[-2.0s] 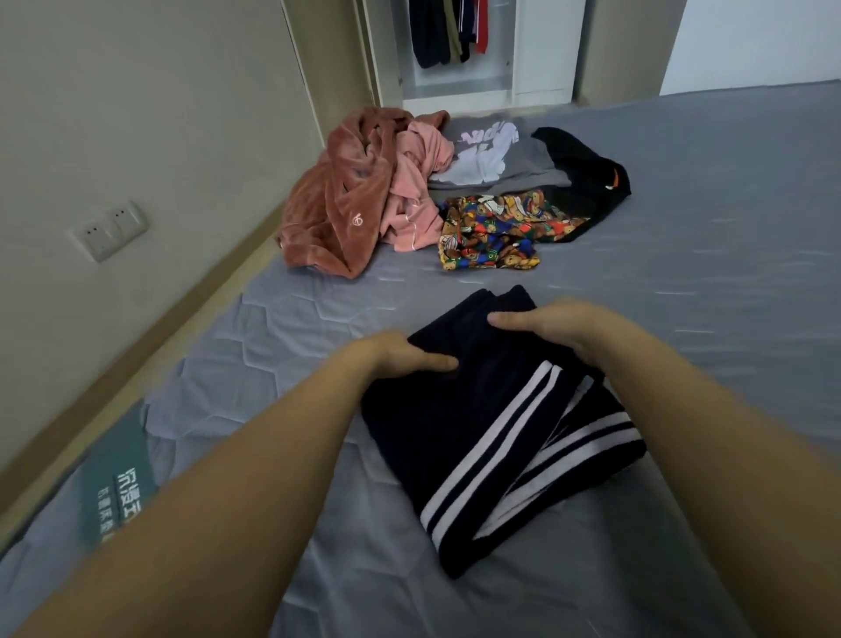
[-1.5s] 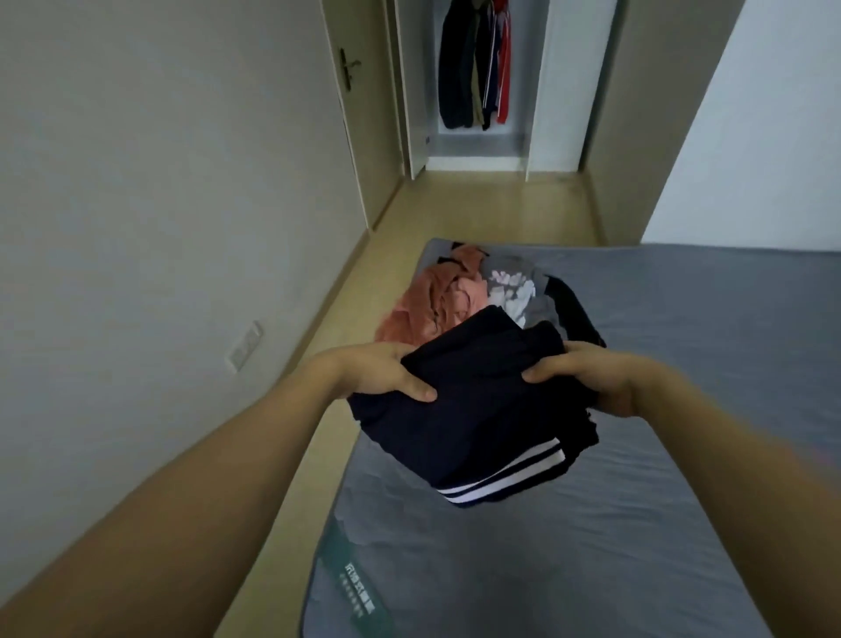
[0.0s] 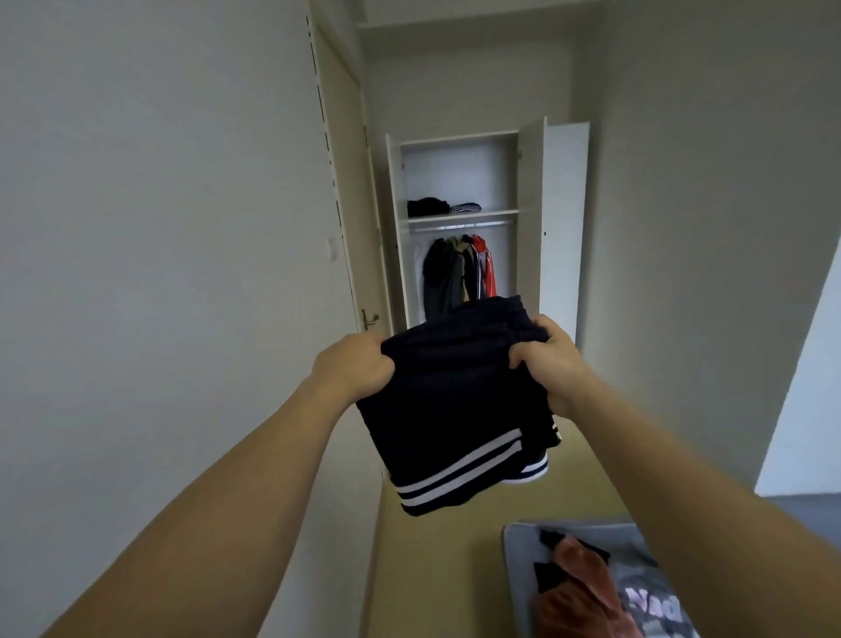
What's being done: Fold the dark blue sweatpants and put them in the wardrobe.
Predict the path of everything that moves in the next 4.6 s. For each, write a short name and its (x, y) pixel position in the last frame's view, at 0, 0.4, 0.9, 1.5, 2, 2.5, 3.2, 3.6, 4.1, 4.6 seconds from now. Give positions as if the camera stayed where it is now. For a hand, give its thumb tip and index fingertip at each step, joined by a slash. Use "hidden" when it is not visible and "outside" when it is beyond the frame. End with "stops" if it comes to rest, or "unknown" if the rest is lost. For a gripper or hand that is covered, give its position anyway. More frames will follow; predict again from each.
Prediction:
dark blue sweatpants with white stripes: (456, 401) (413, 291) (444, 238) (446, 216) (455, 202) (440, 214) (424, 210) stops
left hand: (375, 361)/(387, 362) (377, 273)/(379, 276) (425, 226)/(426, 223) (430, 209)/(431, 205) (441, 194)/(435, 191) (434, 212)/(426, 214) (429, 211)/(424, 214) (429, 212)/(424, 213) (457, 204)/(454, 205) (497, 211)/(499, 207)
right hand: (515, 366)/(506, 333) (451, 275)/(451, 263) (472, 226)/(473, 220) (465, 207)/(465, 204) (469, 193)/(467, 194) (450, 208)/(451, 204) (435, 208)/(437, 208) (437, 207)/(438, 205) (472, 207)/(476, 203) (506, 214)/(512, 208)

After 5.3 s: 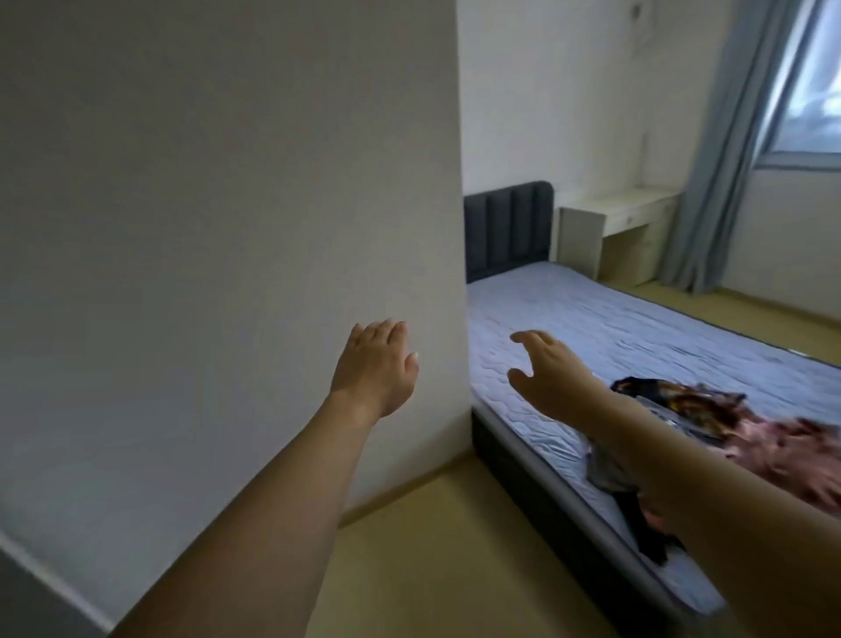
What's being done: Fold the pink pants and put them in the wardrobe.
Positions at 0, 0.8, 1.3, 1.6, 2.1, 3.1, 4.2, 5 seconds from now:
pink fleece pants: (788, 467) (788, 467) (788, 467) (788, 467) (779, 464) outside outside outside
left hand: (411, 350)/(401, 322) (687, 320)/(673, 312) (708, 327)/(689, 325) (731, 352)/(715, 354) (797, 440)/(778, 440) outside/(835, 275) outside (840, 181)/(824, 182)
right hand: (507, 368)/(512, 331) (817, 321)/(808, 307) (819, 305)/(805, 298) (798, 331)/(776, 326) (800, 423)/(774, 417) outside outside outside

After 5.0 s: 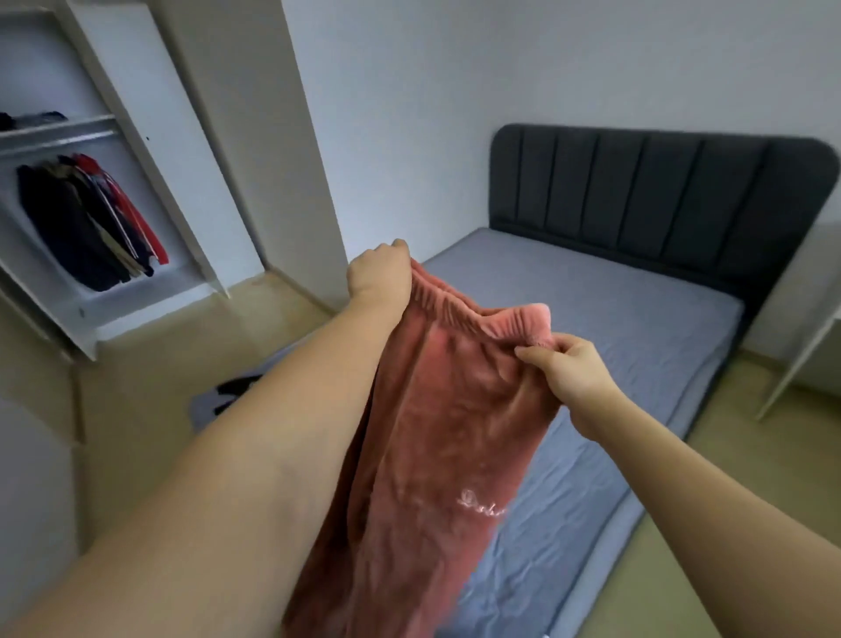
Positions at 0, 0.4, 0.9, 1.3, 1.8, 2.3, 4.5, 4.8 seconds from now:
pink fleece pants: (420, 487) (530, 461) (519, 503) (518, 502) (500, 484) (502, 500) (494, 501) (473, 503)
left hand: (384, 263)/(392, 254) (525, 349)/(527, 348) (532, 440)/(520, 425) (529, 439)/(518, 423) (526, 486)/(515, 468) (465, 635)/(443, 633) (505, 579)/(491, 571) (477, 548)/(468, 553)
right hand: (513, 353)/(515, 357) (604, 392)/(604, 393) (560, 455)/(561, 438) (560, 456)/(560, 438) (559, 456)/(562, 440) (473, 575)/(469, 568) (576, 532)/(569, 527) (526, 506)/(511, 491)

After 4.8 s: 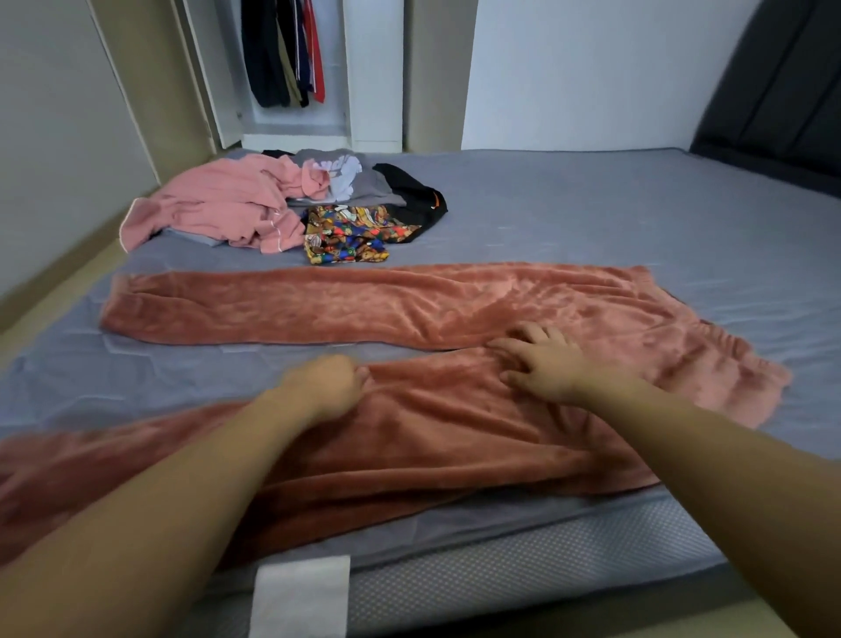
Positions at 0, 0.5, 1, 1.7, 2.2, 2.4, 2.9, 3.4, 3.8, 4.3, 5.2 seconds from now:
pink fleece pants: (434, 375) (422, 369) (455, 354) (461, 387) (377, 399) (371, 414) (400, 384) (421, 379) (478, 347) (445, 317) (463, 316)
left hand: (362, 366)/(349, 374) (347, 336)/(343, 330) (446, 429)/(461, 444) (153, 480)/(156, 435) (85, 407)/(39, 386) (82, 409)/(81, 429) outside/(7, 418) (429, 531)/(455, 448) (422, 392)/(418, 395) (346, 330)/(317, 311) (429, 273)/(421, 279)
right hand: (499, 374)/(487, 341) (486, 334)/(487, 322) (709, 358)/(700, 359) (373, 431)/(373, 381) (372, 336)/(382, 342) (332, 379)/(354, 374) (347, 355)/(368, 366) (659, 396)/(707, 391) (725, 373)/(717, 381) (635, 289)/(662, 302) (607, 271)/(625, 278)

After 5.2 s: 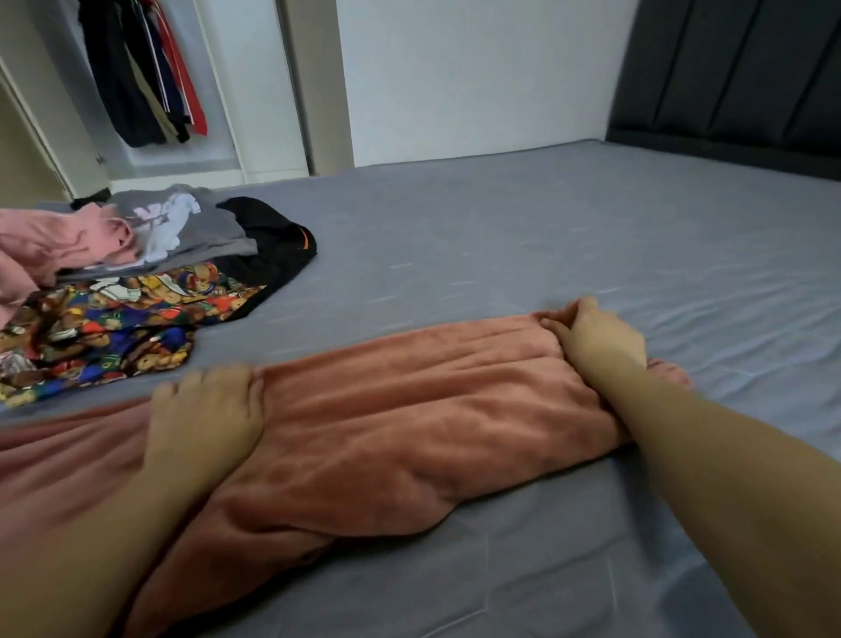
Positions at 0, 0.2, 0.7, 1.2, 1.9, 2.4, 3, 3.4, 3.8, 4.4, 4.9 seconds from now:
pink fleece pants: (328, 441) (332, 435) (341, 443) (329, 443) (78, 535) outside outside (38, 521) (18, 504) (116, 473) (122, 499)
left hand: (253, 380)/(243, 390) (260, 365)/(244, 377) (300, 393)/(275, 381) (298, 392)/(274, 377) outside outside outside outside outside/(94, 525) (190, 545)/(217, 488) (132, 616)/(219, 485)
right hand: (546, 318)/(573, 323) (545, 312)/(586, 316) (545, 321)/(584, 310) (416, 407)/(431, 355) outside outside/(35, 399) outside/(45, 373) (181, 629)/(301, 494) (346, 530)/(360, 465) (354, 549)/(358, 494) outside/(417, 600)

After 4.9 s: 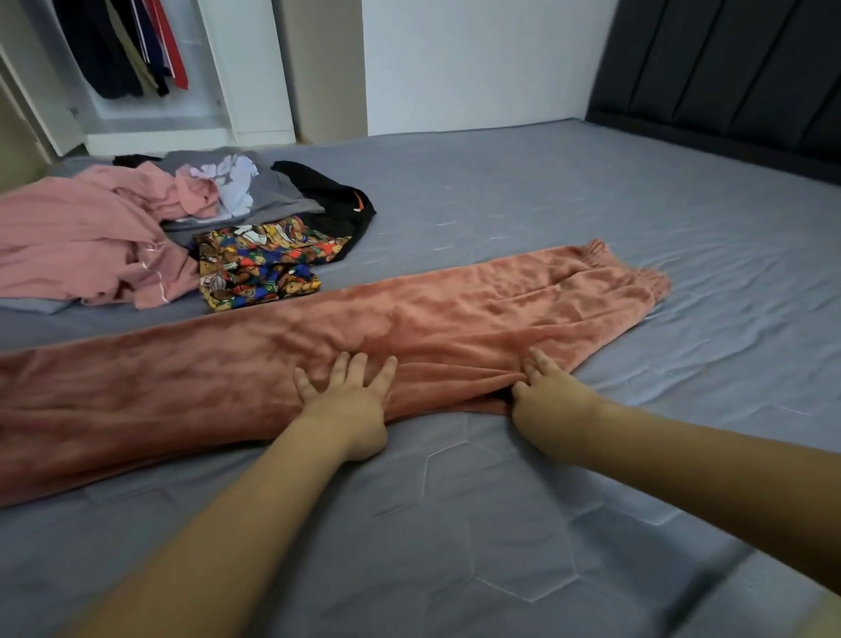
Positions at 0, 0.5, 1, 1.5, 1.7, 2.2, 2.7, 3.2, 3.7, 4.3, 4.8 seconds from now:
pink fleece pants: (348, 355) (336, 363) (374, 350) (516, 301) (554, 305) (560, 312) (562, 312) (559, 319) (553, 317) (545, 317) (530, 310)
left hand: (362, 420)/(393, 353) (46, 462)/outside (80, 292)/(68, 300) (591, 231)/(563, 222) (612, 245)/(583, 262) (599, 256)/(586, 266) (589, 250)/(597, 246) (589, 262)/(594, 258) (585, 251)/(594, 250) (593, 263)/(599, 264) (584, 258)/(560, 238)
right hand: (536, 416)/(530, 400) (297, 387)/(309, 349) (486, 313)/(499, 299) (659, 280)/(678, 287) (644, 274)/(637, 285) (635, 286)/(619, 286) (650, 259)/(638, 273) (649, 281)/(638, 298) (643, 290)/(632, 276) (634, 277)/(633, 263) (640, 265)/(639, 282)

